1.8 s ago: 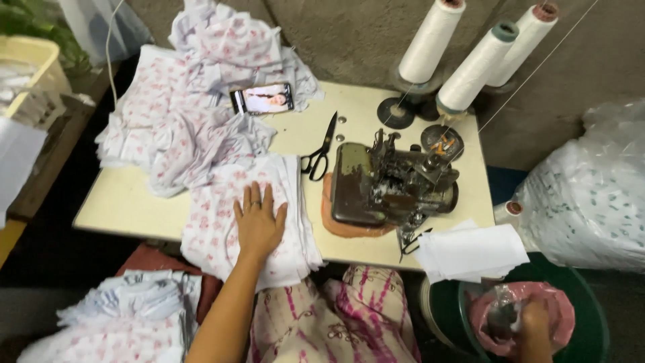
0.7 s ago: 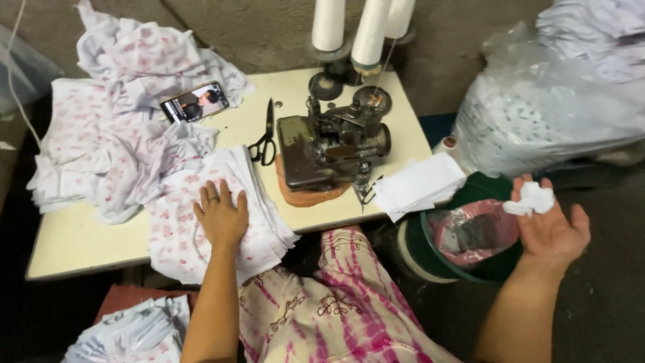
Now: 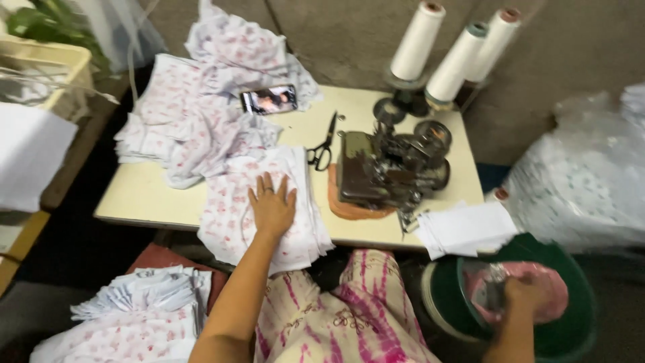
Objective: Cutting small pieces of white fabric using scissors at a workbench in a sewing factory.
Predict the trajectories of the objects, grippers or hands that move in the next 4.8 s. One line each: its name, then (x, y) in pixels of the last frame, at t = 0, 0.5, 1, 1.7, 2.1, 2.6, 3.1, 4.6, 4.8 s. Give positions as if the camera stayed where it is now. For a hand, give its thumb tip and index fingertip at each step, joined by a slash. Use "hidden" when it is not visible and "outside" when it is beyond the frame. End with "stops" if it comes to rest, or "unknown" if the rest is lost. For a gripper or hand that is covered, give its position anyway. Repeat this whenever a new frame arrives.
crumpled bundle of pink-print fabric: (215, 141) (219, 133) (253, 77) (329, 81) stops
rectangular white fabric piece: (469, 227) (469, 227) (469, 227) (469, 227) (469, 227) (359, 222) (338, 166) (471, 224) (471, 224)
left hand: (293, 188)/(284, 174) (236, 149)/(195, 113) (239, 77)/(229, 68) (294, 139)/(289, 122) (233, 139)/(230, 133) (357, 216)/(360, 222) (334, 130)/(332, 139) (278, 112)/(260, 101) (296, 112)/(290, 100)
right hand: (518, 272)/(532, 269) (468, 255)/(489, 247) (461, 252)/(484, 246) (418, 246)/(431, 234) (413, 241)/(418, 235) (383, 250)/(390, 229) (396, 256)/(394, 247) (355, 222)/(356, 215) (353, 224)/(355, 215)

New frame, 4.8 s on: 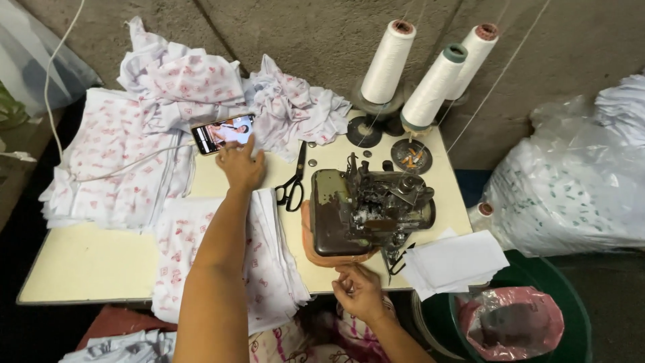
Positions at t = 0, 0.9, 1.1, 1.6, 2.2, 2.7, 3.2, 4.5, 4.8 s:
pink-print fabric panel: (222, 260) (222, 260) (222, 260) (222, 260) (222, 260) (225, 274) (228, 285) (236, 290) (233, 327)
left hand: (259, 150)/(252, 135) (244, 145)/(214, 140) (234, 152)/(208, 147) (244, 237)/(237, 222) (247, 198)/(236, 185) (253, 204)/(249, 204) (208, 266)/(214, 269) (263, 320)/(266, 324) (245, 330)/(258, 324)
right hand: (335, 280)/(336, 271) (333, 281)/(336, 271) (333, 282)/(335, 273) (332, 296)/(334, 279) (321, 288)/(322, 279) (302, 304)/(305, 299) (254, 323)/(256, 293) (290, 321)/(317, 320) (322, 354)/(316, 308)

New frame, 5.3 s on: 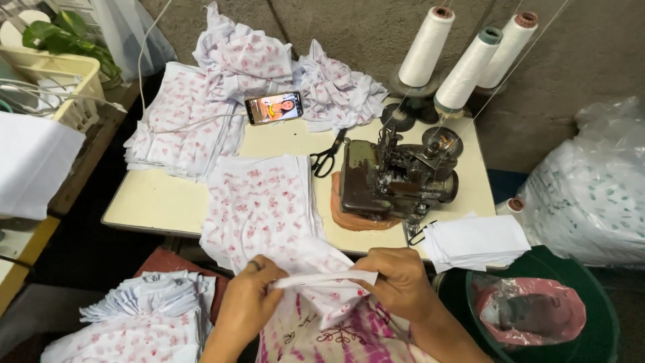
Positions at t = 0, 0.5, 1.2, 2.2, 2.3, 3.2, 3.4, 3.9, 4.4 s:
pink-print fabric panel: (312, 274) (303, 214) (310, 236) (309, 225) stops
left hand: (286, 285)/(290, 276) (298, 149)/(297, 144) (384, 214)/(372, 201) (285, 135)/(257, 120) (287, 130)/(258, 114) (288, 128)/(260, 110) (288, 128)/(260, 111) (302, 150)/(295, 134) (434, 255)/(439, 247)
right hand: (349, 277)/(349, 272) (378, 261)/(375, 266) (360, 260)/(353, 254) (369, 242)/(371, 236) (370, 241)/(371, 236) (373, 238)/(374, 233) (373, 238)/(374, 233) (377, 246)/(376, 243) (454, 245)/(457, 245)

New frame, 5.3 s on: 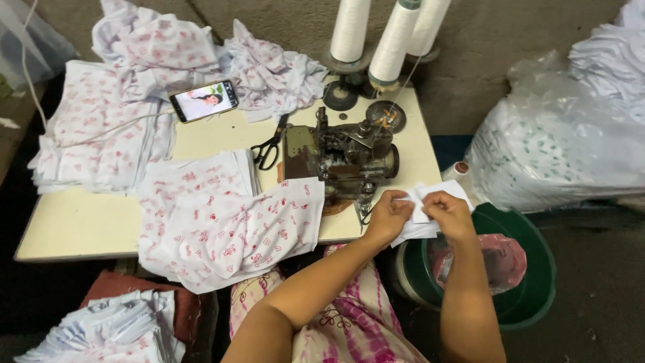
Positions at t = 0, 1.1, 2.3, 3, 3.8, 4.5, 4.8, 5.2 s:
rectangular white fabric piece: (428, 202) (498, 194) (325, 201) (328, 248) (344, 229) (321, 219) (315, 217) (314, 238)
left hand: (410, 207)/(403, 198) (398, 212)/(395, 207) (313, 176)/(311, 172) (341, 228)/(337, 241) (326, 193)/(315, 200) (293, 173)/(295, 167) (286, 185)/(283, 186) (273, 245)/(270, 236)
right hand: (426, 209)/(424, 206) (547, 216)/(542, 199) (341, 241)/(340, 228) (330, 275)/(316, 237) (352, 267)/(350, 257) (333, 263)/(337, 263) (335, 251)/(342, 258) (353, 231)/(353, 227)

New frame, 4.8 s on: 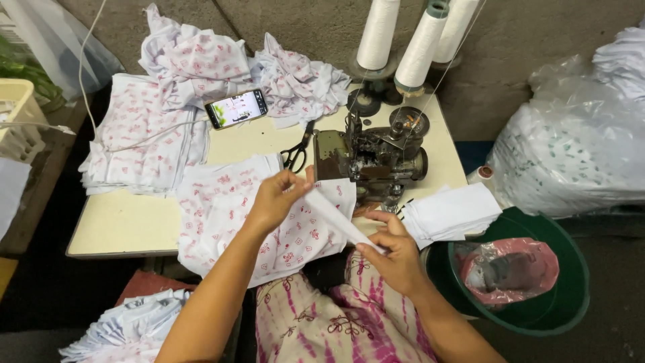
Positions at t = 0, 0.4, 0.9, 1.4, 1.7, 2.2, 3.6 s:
rectangular white fabric piece: (338, 217) (336, 236) (335, 235) (344, 234) (337, 222) (337, 216) (343, 216)
left hand: (311, 186)/(308, 187) (300, 241)/(297, 233) (304, 202)/(304, 206) (327, 191)/(321, 198) (315, 185)/(318, 175) (318, 176)/(317, 170) (326, 170)/(324, 166)
right hand: (359, 247)/(366, 254) (376, 228)/(375, 224) (371, 254)/(362, 241) (358, 284)/(348, 265) (354, 266)/(356, 265) (360, 262)/(360, 259) (365, 257)/(369, 255)

